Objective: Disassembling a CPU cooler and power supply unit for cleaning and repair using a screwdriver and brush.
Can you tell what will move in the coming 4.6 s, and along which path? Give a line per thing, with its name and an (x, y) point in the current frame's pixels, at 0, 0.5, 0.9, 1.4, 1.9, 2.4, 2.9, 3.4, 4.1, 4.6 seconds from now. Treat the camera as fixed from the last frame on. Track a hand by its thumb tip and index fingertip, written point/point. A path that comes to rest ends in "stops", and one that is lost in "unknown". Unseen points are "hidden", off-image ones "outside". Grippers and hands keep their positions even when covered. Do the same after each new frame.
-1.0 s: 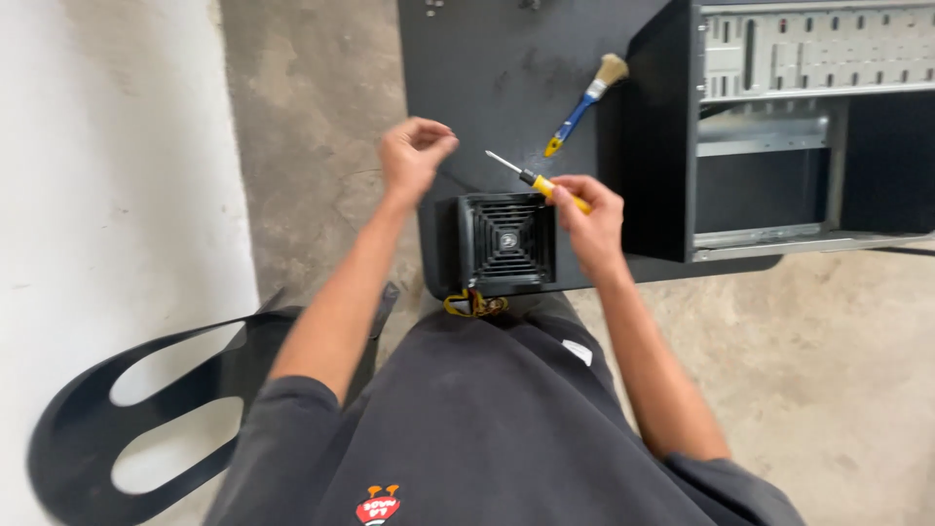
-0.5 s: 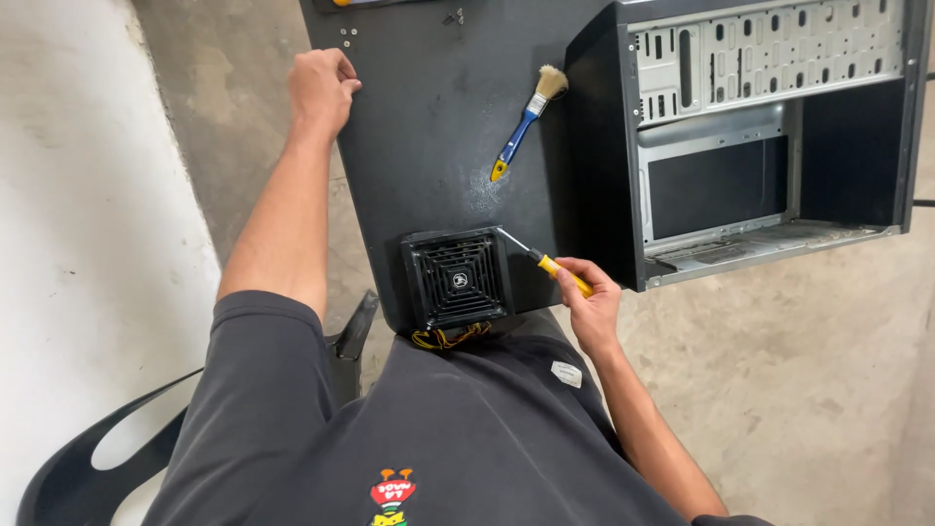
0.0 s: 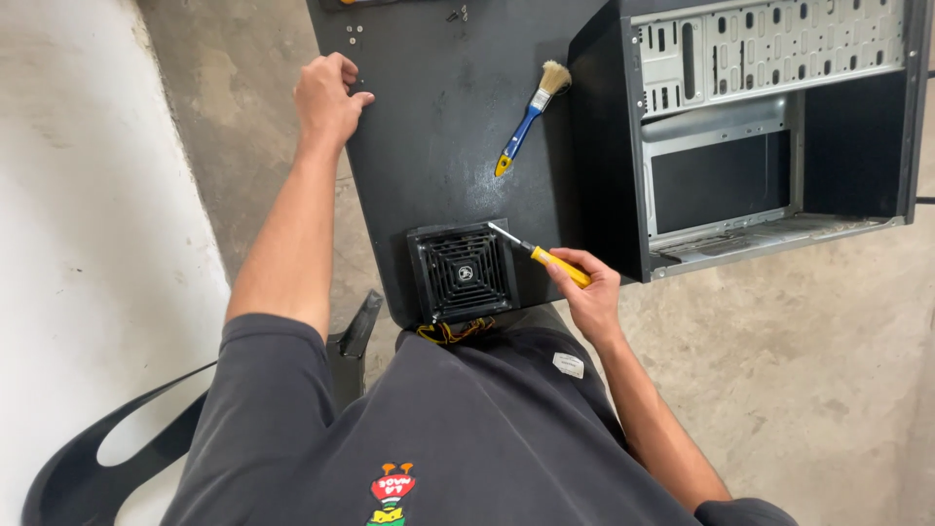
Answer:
yellow-handled screwdriver: (541, 256) (521, 208) (517, 211) (517, 211) (520, 218) (518, 214) (517, 216) (515, 212) (491, 227) (487, 217)
left hand: (372, 99)/(355, 77) (503, 220)/(511, 212) (509, 221)/(514, 216) (507, 222)/(514, 222) (508, 223)/(515, 225) (506, 226)/(512, 221) (511, 227)/(509, 226) (502, 231)/(511, 211) (490, 224)/(488, 233) (507, 222)/(495, 230)
right hand: (548, 265)/(550, 254) (517, 202)/(542, 202) (514, 202)/(543, 205) (513, 199)/(549, 205) (515, 205)/(549, 206) (521, 216)/(520, 206) (513, 203)/(525, 205) (508, 200)/(531, 193) (506, 225)/(515, 232) (502, 213)/(498, 208)

